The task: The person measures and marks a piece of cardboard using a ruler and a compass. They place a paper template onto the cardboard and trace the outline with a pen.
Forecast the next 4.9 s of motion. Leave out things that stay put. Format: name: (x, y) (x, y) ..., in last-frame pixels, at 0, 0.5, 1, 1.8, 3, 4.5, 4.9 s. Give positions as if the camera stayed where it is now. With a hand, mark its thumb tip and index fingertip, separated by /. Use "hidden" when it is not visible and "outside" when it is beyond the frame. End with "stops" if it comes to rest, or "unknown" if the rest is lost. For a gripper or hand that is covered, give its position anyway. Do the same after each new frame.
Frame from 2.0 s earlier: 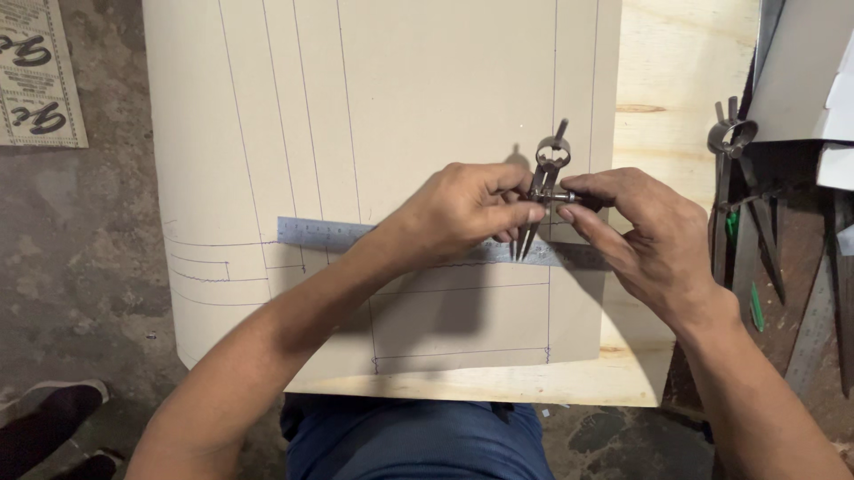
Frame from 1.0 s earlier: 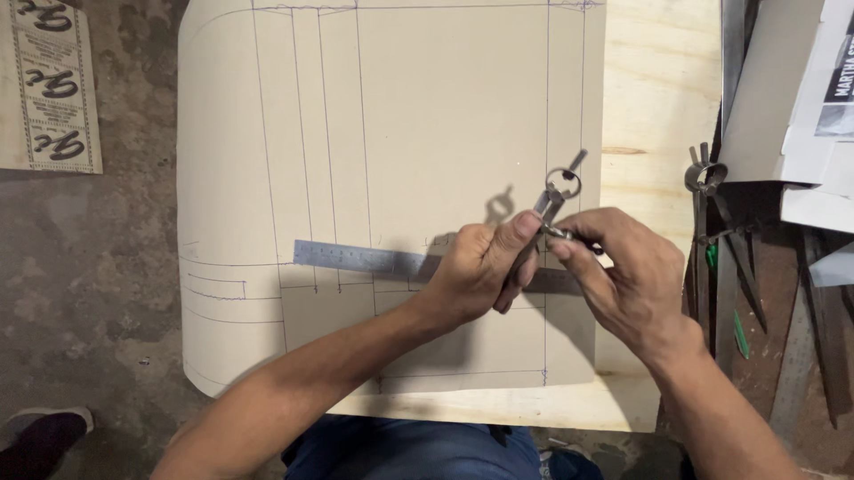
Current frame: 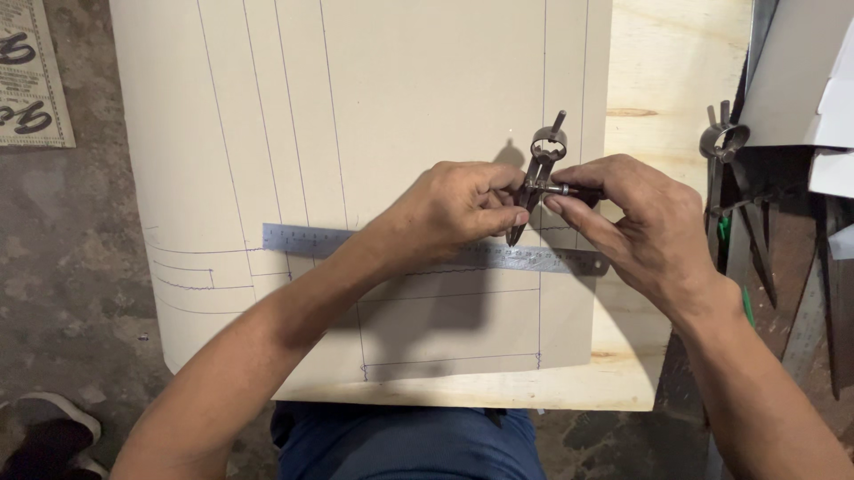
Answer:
metal spring compass: (535, 180) (533, 184) (532, 181) (527, 184) (527, 185) (552, 206) (493, 192)
left hand: (523, 219)/(525, 210) (521, 219)/(524, 207) (525, 215)/(520, 215) (520, 219)/(521, 203) (520, 222)/(516, 213) (529, 251)/(509, 250) (502, 225)/(507, 217)
right hand: (552, 206)/(560, 180) (555, 212)/(560, 179) (555, 209)/(560, 175) (545, 198)/(560, 184) (544, 204)/(559, 181) (560, 215)/(555, 170) (588, 171)/(575, 138)

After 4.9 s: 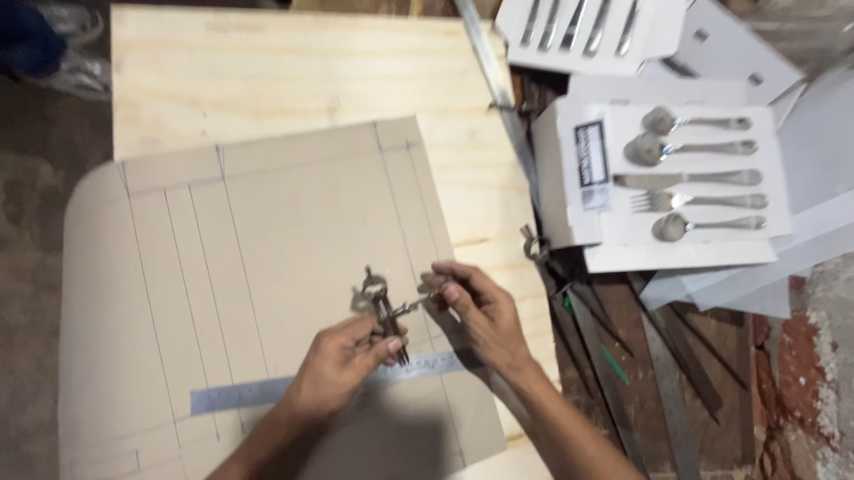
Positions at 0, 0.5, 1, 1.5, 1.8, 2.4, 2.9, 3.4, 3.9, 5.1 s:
metal spring compass: (387, 316) (384, 301) (365, 287) (186, 308) (277, 321) (289, 323) (289, 327) (290, 328) (287, 328) (348, 344)
translucent paper template: (801, 220) outside (651, 259) (399, 364) (402, 356) (403, 366) (400, 367) (403, 364) (403, 365) (332, 423)
left hand: (398, 340)/(403, 333) (398, 327)/(405, 321) (379, 311)/(387, 303) (215, 321)/(227, 310) (295, 339)/(310, 330) (311, 345)/(322, 331) (311, 350)/(321, 335) (312, 353)/(321, 338) (312, 352)/(320, 338) (336, 381)/(358, 372)
right hand: (445, 287)/(435, 266) outside outside (371, 357)/(371, 332) (533, 317)/(540, 290) (506, 329)/(513, 309) (506, 334)/(514, 313) (509, 334)/(517, 318) (511, 337)/(518, 321) (458, 346)/(482, 324)

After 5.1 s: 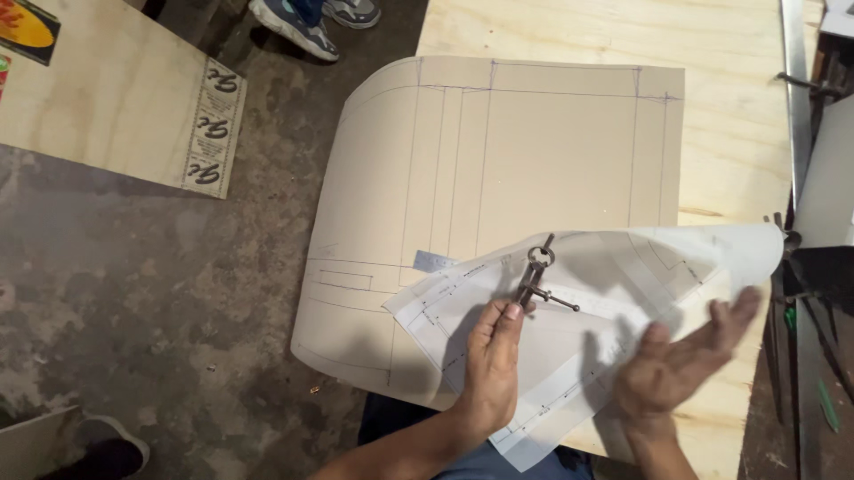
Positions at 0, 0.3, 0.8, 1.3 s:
metal spring compass: (532, 281) (493, 262) (464, 227) (470, 236)
translucent paper template: (580, 320) (574, 321) (581, 279) (637, 250)
left hand: (513, 309)/(532, 310) (476, 293)/(491, 291) (442, 248)/(454, 251) (447, 252)/(460, 237)
right hand: (662, 316)/(710, 301) (553, 299)/(578, 277) (557, 276)/(560, 215) (596, 237)/(596, 215)

